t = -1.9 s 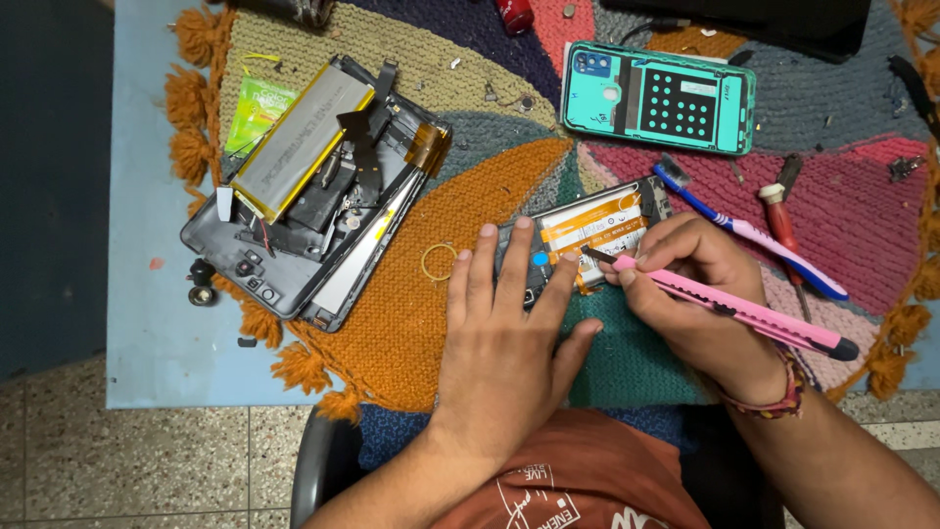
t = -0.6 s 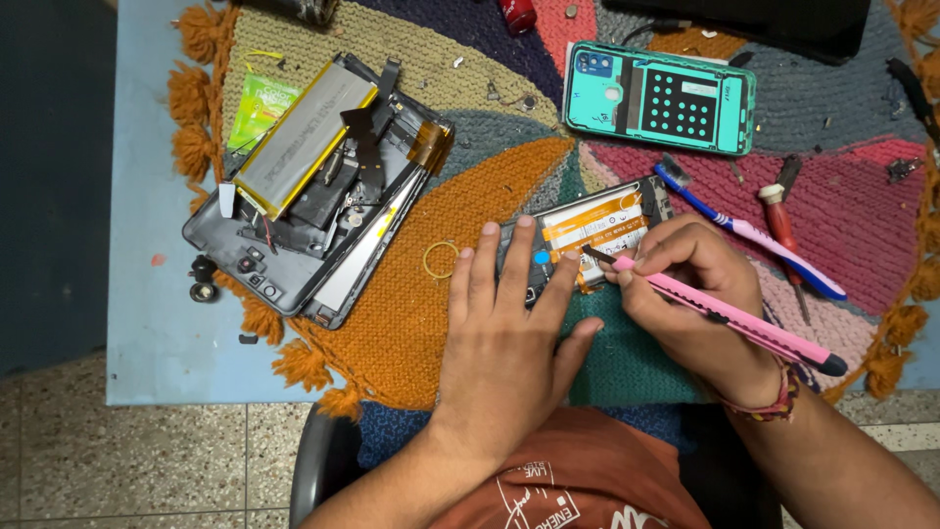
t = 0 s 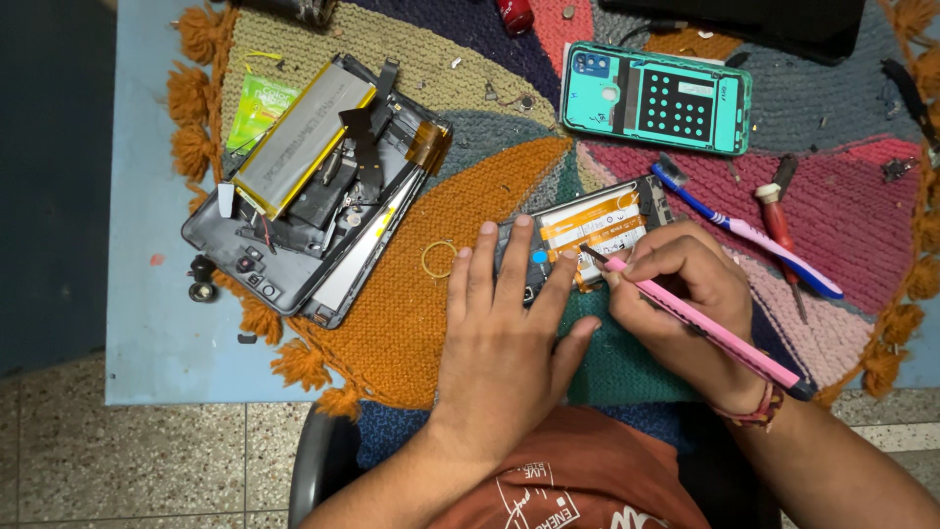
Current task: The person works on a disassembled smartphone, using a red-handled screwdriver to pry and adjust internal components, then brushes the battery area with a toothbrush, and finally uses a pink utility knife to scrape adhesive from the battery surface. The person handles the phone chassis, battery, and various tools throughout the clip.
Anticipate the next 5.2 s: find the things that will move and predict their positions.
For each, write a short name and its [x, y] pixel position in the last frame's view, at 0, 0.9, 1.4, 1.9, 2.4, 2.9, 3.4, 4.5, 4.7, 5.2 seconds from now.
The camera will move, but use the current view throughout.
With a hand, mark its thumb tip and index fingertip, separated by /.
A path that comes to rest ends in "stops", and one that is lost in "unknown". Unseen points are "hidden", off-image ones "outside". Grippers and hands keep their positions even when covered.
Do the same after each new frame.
pink utility knife: [705, 323] [709, 326] [715, 320] [717, 319] [730, 319] [716, 321] stops

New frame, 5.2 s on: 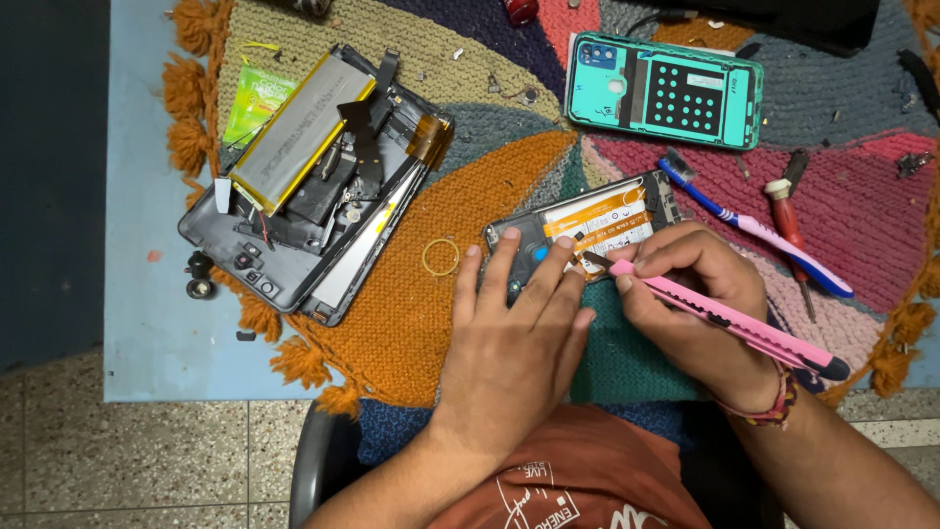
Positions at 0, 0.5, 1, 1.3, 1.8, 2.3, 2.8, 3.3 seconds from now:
pink utility knife: [723, 316] [723, 316] [725, 310] [725, 310] [723, 314] [725, 316] [722, 316] [688, 351]
right hand: [620, 278]/[642, 272] [621, 276]/[643, 271] [621, 275]/[647, 267] [621, 274]/[646, 266] [621, 274]/[647, 268] [622, 276]/[648, 270] [621, 277]/[646, 270] [609, 310]/[621, 298]

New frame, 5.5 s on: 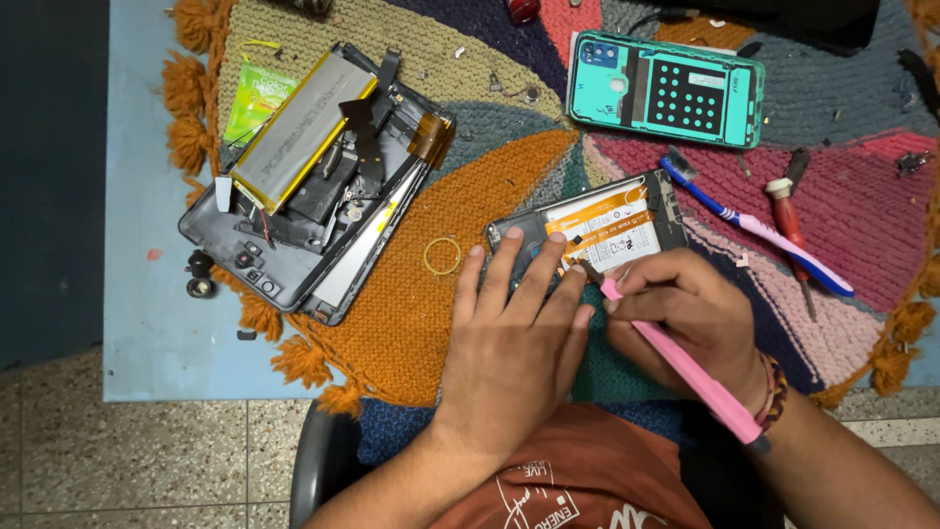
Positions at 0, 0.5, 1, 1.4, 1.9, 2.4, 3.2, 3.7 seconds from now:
pink utility knife: [681, 363] [666, 367] [665, 367] [672, 367] [668, 364] [689, 353] [724, 244] [707, 203]
right hand: [607, 321]/[620, 309] [599, 325]/[612, 313] [596, 326]/[611, 313] [601, 324]/[613, 312] [598, 325]/[613, 310] [609, 311]/[624, 297] [673, 261]/[686, 214] [759, 238]/[796, 194]

